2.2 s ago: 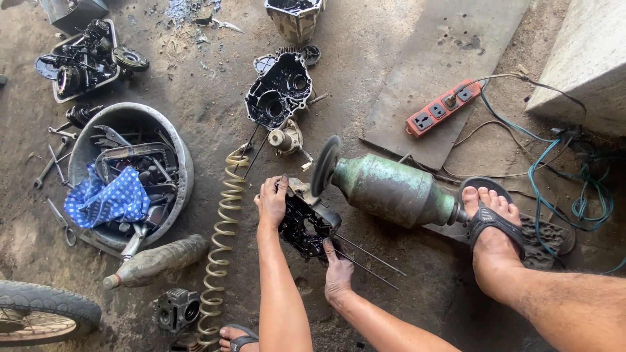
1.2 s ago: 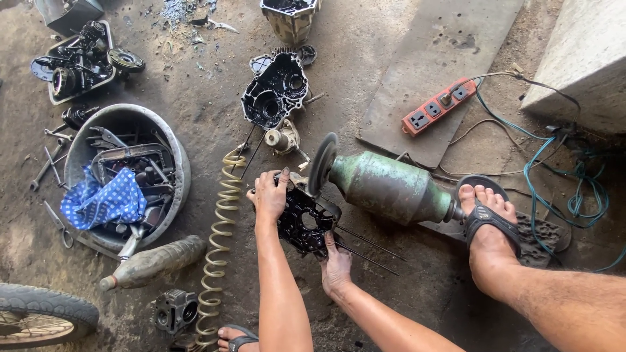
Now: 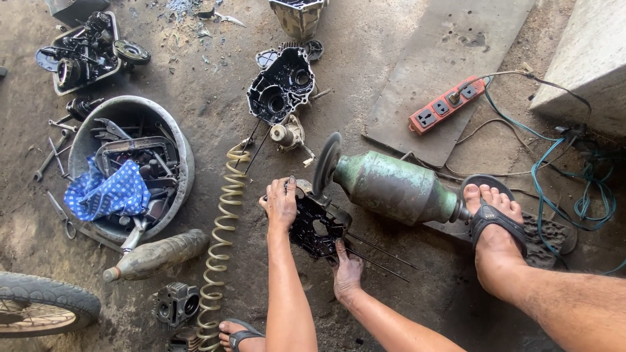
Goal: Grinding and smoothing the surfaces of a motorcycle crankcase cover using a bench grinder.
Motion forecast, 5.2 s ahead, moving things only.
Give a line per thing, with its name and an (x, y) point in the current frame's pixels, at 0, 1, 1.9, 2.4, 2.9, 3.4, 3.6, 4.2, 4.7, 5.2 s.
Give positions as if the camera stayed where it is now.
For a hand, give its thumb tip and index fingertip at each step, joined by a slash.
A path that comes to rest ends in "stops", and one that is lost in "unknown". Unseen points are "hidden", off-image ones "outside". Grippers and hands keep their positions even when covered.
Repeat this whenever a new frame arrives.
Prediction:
black crankcase half with long studs: (315, 223) (312, 217) (304, 221) (296, 220) (306, 222) (303, 216) (301, 215) (307, 219) (301, 213) (302, 215)
left hand: (292, 177)/(293, 182) (282, 169)/(282, 173) (266, 205)/(272, 198) (269, 207)/(273, 199) (268, 202)/(272, 199) (282, 174)/(276, 175) (279, 172)/(273, 173) (290, 177)/(280, 173) (280, 170)/(272, 171) (287, 167)/(274, 170)
right hand: (339, 246)/(344, 251) (336, 229)/(348, 254) (328, 243)/(337, 253) (301, 239)/(317, 207) (319, 232)/(327, 214) (317, 222)/(327, 212) (314, 224)/(324, 212) (320, 231)/(330, 220) (315, 219)/(325, 209) (316, 220)/(325, 211)

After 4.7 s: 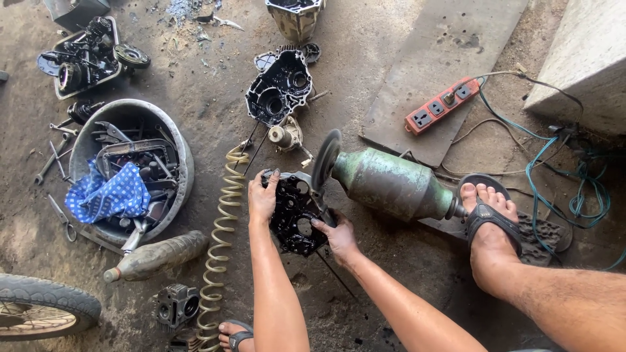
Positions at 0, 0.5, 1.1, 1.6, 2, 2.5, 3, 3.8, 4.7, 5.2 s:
black crankcase half with long studs: (297, 214) (298, 216) (300, 218) (301, 219) (303, 222) (311, 221) (296, 232) (279, 246) (237, 262) (216, 261)
left hand: (276, 172)/(268, 173) (282, 169)/(270, 173) (276, 181)/(272, 175) (282, 176)/(277, 170) (273, 180)/(275, 173) (283, 183)/(290, 175) (270, 209)/(268, 191) (255, 231)/(242, 214) (208, 271)/(192, 251) (173, 242)/(158, 238)
right hand: (311, 220)/(322, 210) (312, 221)/(321, 212) (314, 230)/(324, 219) (312, 234)/(324, 226) (313, 236)/(324, 229) (323, 243)/(335, 229) (326, 226)/(329, 224) (304, 230)/(305, 232) (283, 245)/(280, 241) (287, 270)/(290, 245)

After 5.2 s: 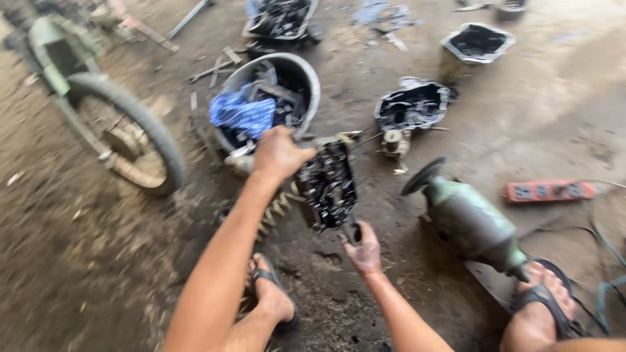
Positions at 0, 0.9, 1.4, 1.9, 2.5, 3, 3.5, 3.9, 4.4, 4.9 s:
black crankcase half with long studs: (326, 184) (48, 233) outside hidden hidden hidden hidden hidden hidden hidden
black crankcase half with studs and starter motor: (412, 110) (412, 110) (412, 110) (412, 110) (412, 110) (412, 110) (412, 110) (409, 121) (364, 120) (323, 204)
yellowish coiled air hose: (277, 208) (277, 208) (277, 208) (277, 208) (277, 208) (295, 191) (274, 209) (257, 228) stops
left hand: (313, 152)/(301, 145) outside outside unknown
right hand: (341, 238)/(356, 220) (350, 218)/(353, 211) (346, 233)/(351, 228) (325, 231)/(326, 225) (352, 245)/(358, 244) (361, 242)/(371, 239) (359, 240)/(365, 239) (356, 239)/(361, 238) (351, 240)/(355, 239) (346, 227)/(373, 201)

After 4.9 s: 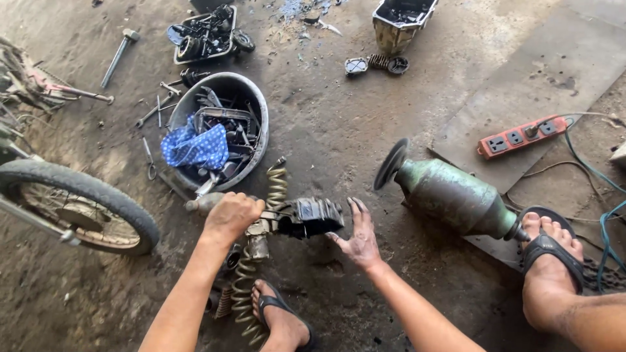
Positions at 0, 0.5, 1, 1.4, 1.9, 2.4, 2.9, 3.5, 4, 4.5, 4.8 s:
black crankcase half with studs and starter motor: (303, 217) (305, 226) (312, 225) (319, 218) (321, 220) (318, 221) (327, 212) (368, 225) (379, 220) (374, 215) (371, 214)
left hand: (250, 207)/(254, 210) (257, 212)/(261, 193) (279, 214)/(275, 198) (294, 195)/(289, 176) (303, 193)/(287, 184) (291, 191)/(275, 191) (302, 163)/(299, 172) (343, 164)/(339, 175) (351, 172)/(350, 182) (352, 173)/(354, 183) (357, 175)/(359, 184)
right hand: (331, 236)/(350, 201) (335, 249)/(342, 221) (341, 245)/(350, 219) (347, 241)/(354, 212) (345, 250)/(358, 220) (338, 254)/(353, 225) (338, 251)/(357, 225) (381, 249)/(402, 234) (387, 254)/(413, 235) (377, 246)/(407, 228) (371, 236)/(400, 224)

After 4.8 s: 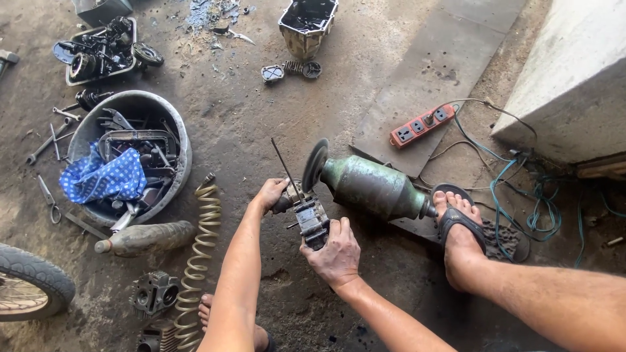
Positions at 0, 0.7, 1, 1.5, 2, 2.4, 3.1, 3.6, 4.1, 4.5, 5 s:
black crankcase half with studs and starter motor: (310, 217) (304, 216) (295, 217) (292, 213) (298, 216) (289, 216) (293, 218) (291, 221) (292, 212) (296, 215) (294, 225)
left hand: (289, 182)/(293, 190) (277, 166)/(269, 179) (263, 158)/(258, 171) (259, 159)/(255, 169) (274, 160)/(269, 169) (249, 161)/(244, 171) (251, 167)/(246, 176) (254, 166)/(246, 173) (265, 178)/(251, 175) (259, 193)/(240, 180) (265, 194)/(251, 187)
right hand: (304, 242)/(329, 224) (301, 238)/(322, 223) (293, 235)/(315, 220) (295, 235)/(312, 220) (298, 244)/(317, 229) (295, 228)/(311, 213) (298, 224)/(312, 211) (308, 222)/(318, 219) (301, 230)/(312, 209) (309, 218)/(318, 212) (317, 217)/(323, 215)

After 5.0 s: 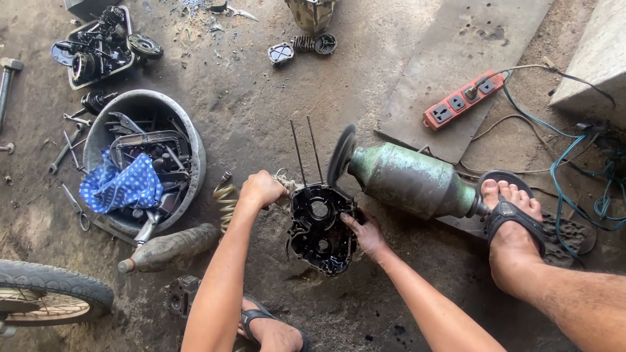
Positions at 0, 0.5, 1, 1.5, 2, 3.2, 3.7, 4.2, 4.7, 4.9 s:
black crankcase half with studs and starter motor: (321, 225) (318, 221) (319, 224) (313, 217) (307, 204) (311, 202) (308, 203) (311, 205) (317, 212) (316, 211)
left hand: (287, 194)/(271, 187) (280, 192)/(265, 184) (280, 189)/(267, 186) (272, 183)/(259, 176) (272, 174)/(255, 158) (274, 173)/(260, 151) (265, 182)/(249, 166) (263, 187)/(248, 176) (269, 193)/(263, 194) (270, 192)/(264, 193)
right hand: (345, 215)/(351, 210) (334, 212)/(343, 211) (340, 212)/(348, 215) (328, 205)/(337, 206) (323, 203)/(330, 200) (325, 209)/(337, 205) (318, 205)/(331, 198) (326, 219)/(338, 202) (335, 210)/(343, 202) (333, 211)/(341, 204)

